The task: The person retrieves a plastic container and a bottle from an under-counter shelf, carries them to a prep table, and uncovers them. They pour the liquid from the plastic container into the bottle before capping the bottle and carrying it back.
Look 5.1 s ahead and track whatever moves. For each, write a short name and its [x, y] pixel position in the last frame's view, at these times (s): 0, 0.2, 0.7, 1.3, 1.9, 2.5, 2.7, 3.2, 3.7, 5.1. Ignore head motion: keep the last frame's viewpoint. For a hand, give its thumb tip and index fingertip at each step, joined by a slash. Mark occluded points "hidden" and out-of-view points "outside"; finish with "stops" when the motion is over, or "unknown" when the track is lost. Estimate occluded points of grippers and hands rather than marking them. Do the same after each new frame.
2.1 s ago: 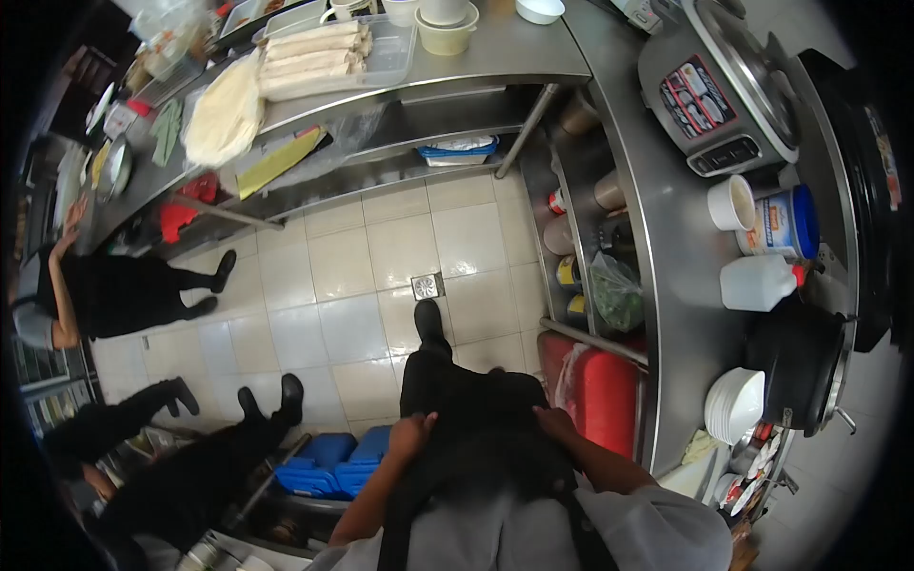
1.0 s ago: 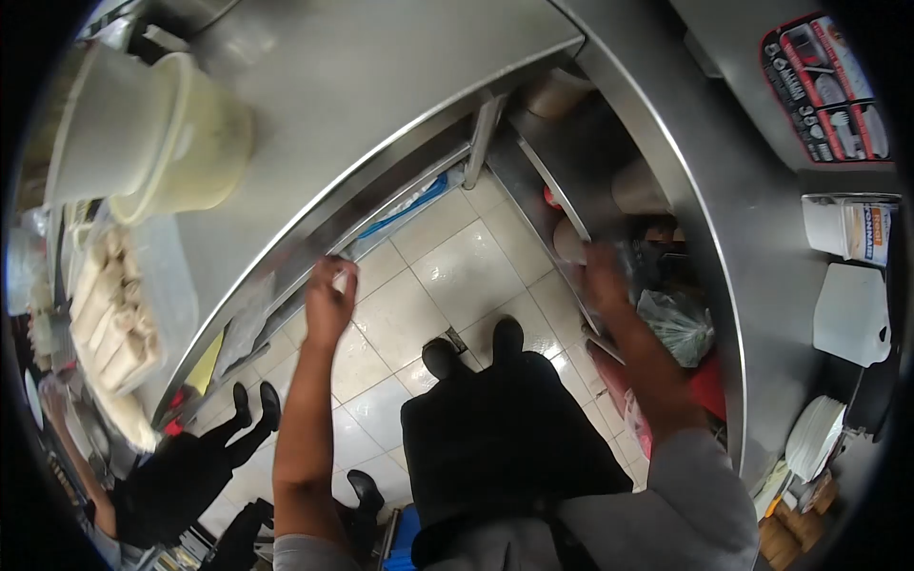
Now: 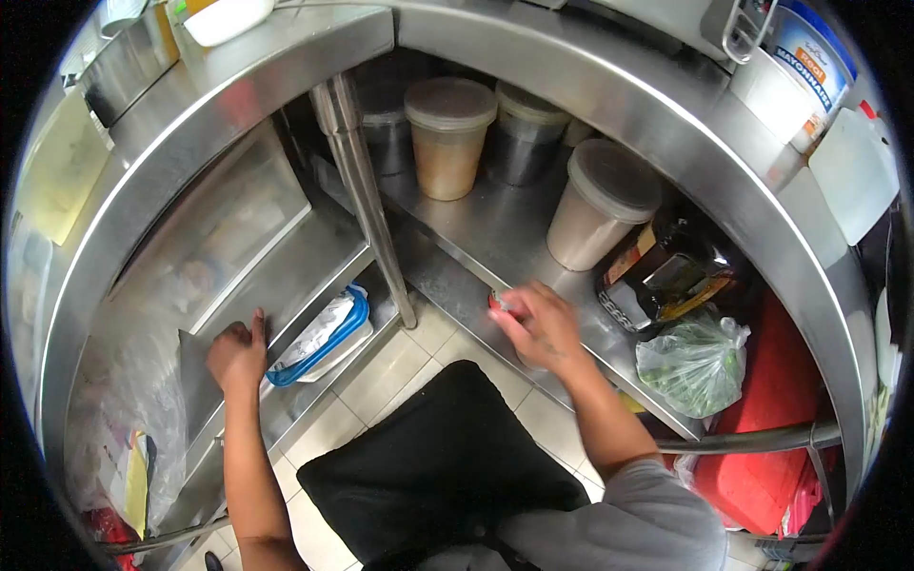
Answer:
tall lidded tub of orange-tan powder: [448, 138] [448, 138] [450, 126] [459, 103] [454, 101] hidden hidden hidden hidden hidden
lidded tub with dark contents: [526, 136] [526, 136] [526, 136] [526, 136] [526, 136] [526, 136] [526, 136] [526, 136] [518, 119] [468, 119]
tall lidded tub of beige powder: [600, 204] [600, 204] [600, 204] [600, 204] [600, 204] [600, 204] [600, 204] [600, 204] [600, 204] [553, 183]
right hand: [498, 322]/[508, 301] [446, 216]/[493, 171] [431, 160]/[490, 136] [448, 131]/[484, 121] [429, 115]/[466, 105] [378, 124]/[393, 101] [398, 116]/[401, 93] [425, 109]/[466, 76] [490, 98]/[537, 81] [527, 174]/[537, 147]

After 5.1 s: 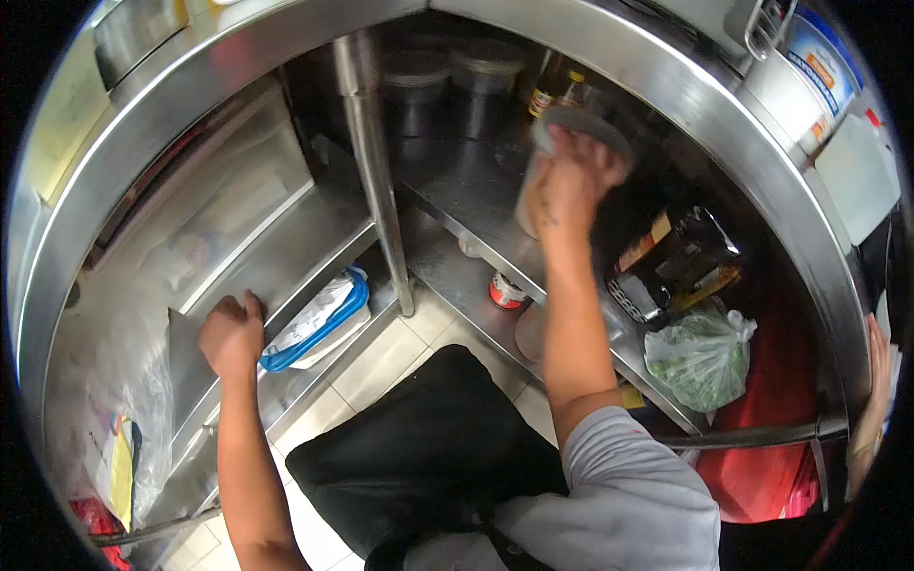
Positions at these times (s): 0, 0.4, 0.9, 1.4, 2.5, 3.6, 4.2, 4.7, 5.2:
tall lidded tub of beige powder: [568, 168] [480, 130] [468, 124] [456, 121] stops
large dark jug with yellow handle: [676, 264] [676, 264] [676, 264] [676, 264] [532, 159] stops
small clear tub: hidden [632, 147] [632, 147] [632, 147] [632, 147] [632, 147] [633, 145] [620, 133] [598, 122]
right hand: [546, 156]/[557, 129] [455, 119]/[459, 95] [443, 112]/[446, 89] [679, 244]/[745, 262] [551, 147]/[554, 180] [719, 166]/[736, 175] [663, 117]/[654, 117] [624, 120]/[616, 121] [589, 114]/[581, 116]

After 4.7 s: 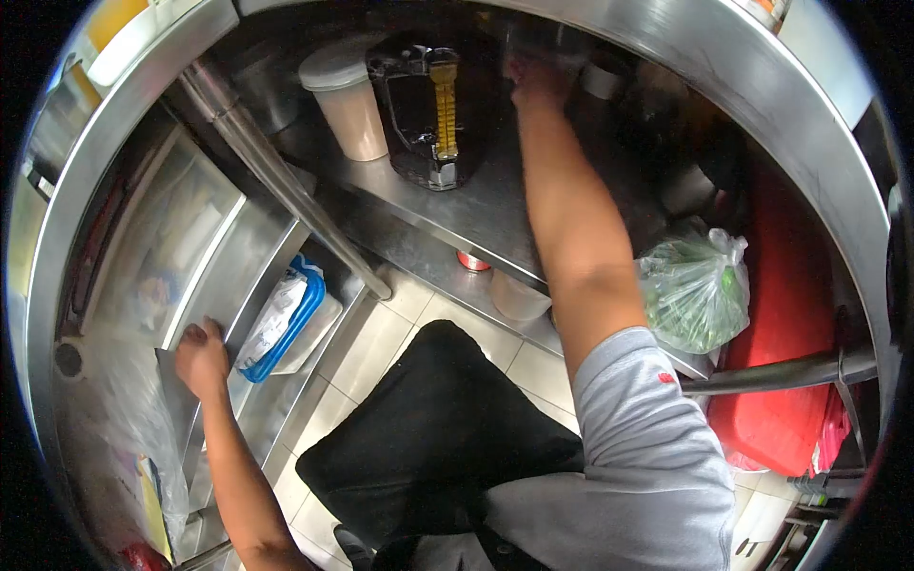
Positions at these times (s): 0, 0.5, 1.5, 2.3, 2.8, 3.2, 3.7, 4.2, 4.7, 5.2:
small clear tub: [541, 60] [520, 56] hidden hidden hidden hidden hidden hidden hidden hidden
white paper tub with marked clear lid: [603, 77] [603, 77] hidden [553, 101] [536, 147] [544, 151] [529, 167] [529, 180] [529, 191] [595, 138]
right hand: [535, 43]/[530, 48] [500, 49]/[497, 54] [571, 69]/[573, 76] [550, 80]/[557, 80] [543, 152]/[549, 145] [575, 149]/[580, 163] [565, 165]/[562, 176] [565, 186]/[570, 192] [567, 193]/[565, 202] [631, 144]/[621, 151]

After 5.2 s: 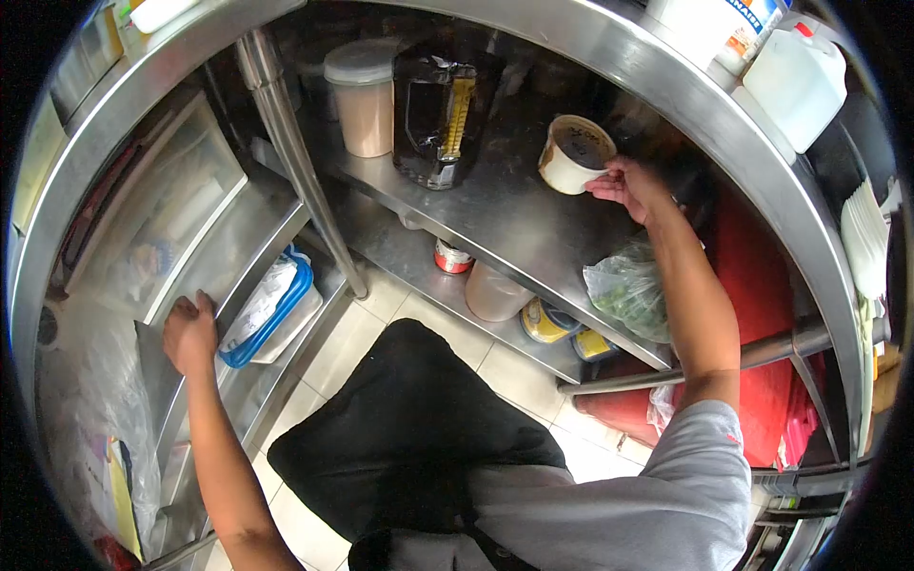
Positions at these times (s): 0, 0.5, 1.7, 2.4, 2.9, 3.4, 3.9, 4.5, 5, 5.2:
white paper tub with marked clear lid: [576, 154] [591, 195] [468, 217] [294, 323] [284, 373] [263, 414] [233, 457] [218, 440] [220, 438] [237, 448]
round translucent lidded plastic container: hidden hidden hidden hidden hidden hidden hidden hidden [576, 133] [562, 176]
left hand: [200, 293]/[194, 314] [200, 294]/[194, 314] [197, 292]/[192, 318] [291, 347]/[306, 348] [287, 397]/[297, 394] [269, 440]/[277, 433] [238, 481]/[247, 474] [221, 466]/[229, 460] [225, 468]/[230, 457] [243, 481]/[241, 462]
right hand: [607, 161]/[598, 167] [622, 197]/[614, 201] [504, 218]/[500, 226] [316, 324]/[334, 343] [565, 73]/[551, 75] [568, 58]/[559, 62] [555, 52]/[549, 56] [573, 59]/[573, 62] [604, 128]/[593, 130] [587, 184]/[579, 190]

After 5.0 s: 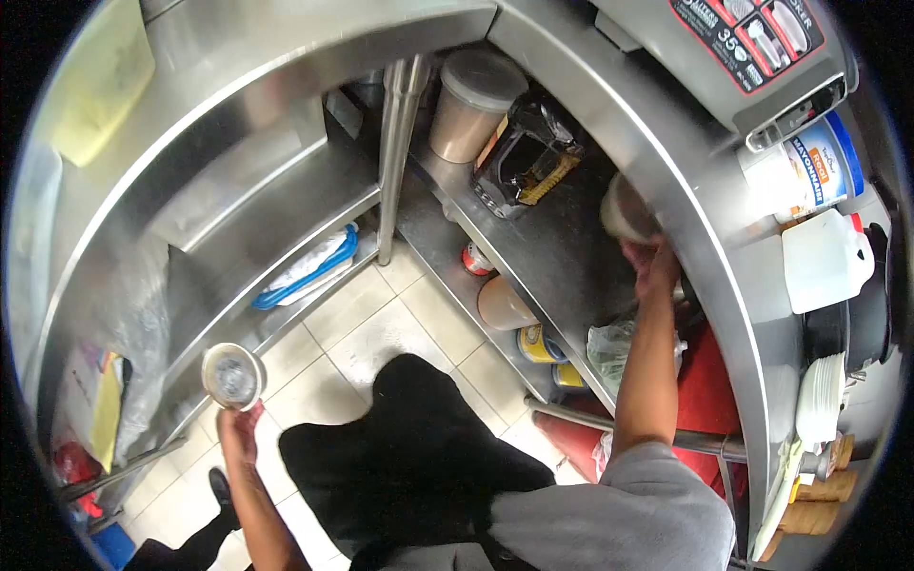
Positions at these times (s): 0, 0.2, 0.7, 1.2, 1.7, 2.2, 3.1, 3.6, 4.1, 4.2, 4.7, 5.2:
white paper tub with marked clear lid: [233, 375] [255, 393] [322, 521] outside outside [417, 564] [402, 561] outside hidden hidden hidden hidden
round translucent lidded plastic container: [631, 210] [605, 241] [543, 359] [796, 313] [815, 313] stops
large sauce bottle with yellow cap: hidden hidden hidden hidden hidden hidden [628, 236] [550, 439] outside outside hidden [769, 569]
left hand: [233, 406]/[237, 394] [256, 425]/[254, 405] [333, 559]/[314, 526] outside outside outside/[400, 567] outside/[384, 565] outside unknown
right hand: [658, 228]/[648, 221] [625, 266]/[616, 265] [612, 401]/[592, 391] [850, 377]/[825, 380] [608, 460]/[603, 455] [615, 282]/[621, 272] [667, 212]/[661, 218] [560, 445]/[557, 431] outside outside unknown

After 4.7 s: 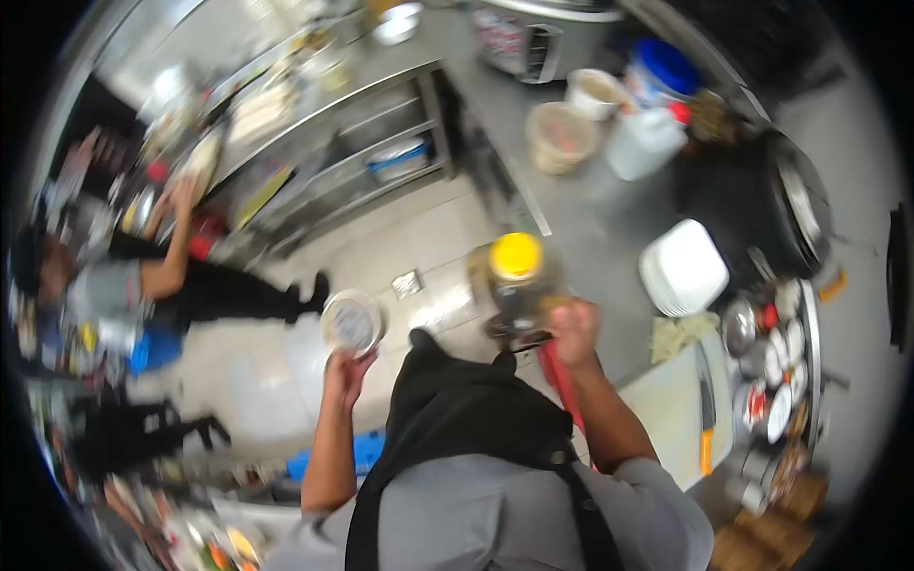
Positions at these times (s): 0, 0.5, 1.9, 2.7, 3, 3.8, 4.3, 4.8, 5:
white paper tub with marked clear lid: [351, 323] [358, 368] [340, 567] stops
round translucent lidded plastic container: [561, 137] [561, 137] [561, 137] [561, 137] [561, 137] [561, 137] [564, 130] [428, 211] [317, 362]
large sauce bottle with yellow cap: [516, 293] [536, 337] [442, 462] [494, 449] [427, 425] [339, 408] [223, 513] outside outside
left hand: [350, 351]/[355, 335] [363, 399]/[362, 379] outside/[346, 570] outside [413, 508]/[413, 491] [317, 431]/[338, 433] [228, 568]/[260, 555] outside outside
right hand: [557, 306]/[551, 324] [593, 331]/[589, 353] [564, 510]/[525, 500] [543, 445]/[530, 455] [441, 442]/[439, 445] [461, 247]/[474, 230] [593, 128]/[588, 133] [457, 204]/[453, 209] [336, 365]/[332, 361]

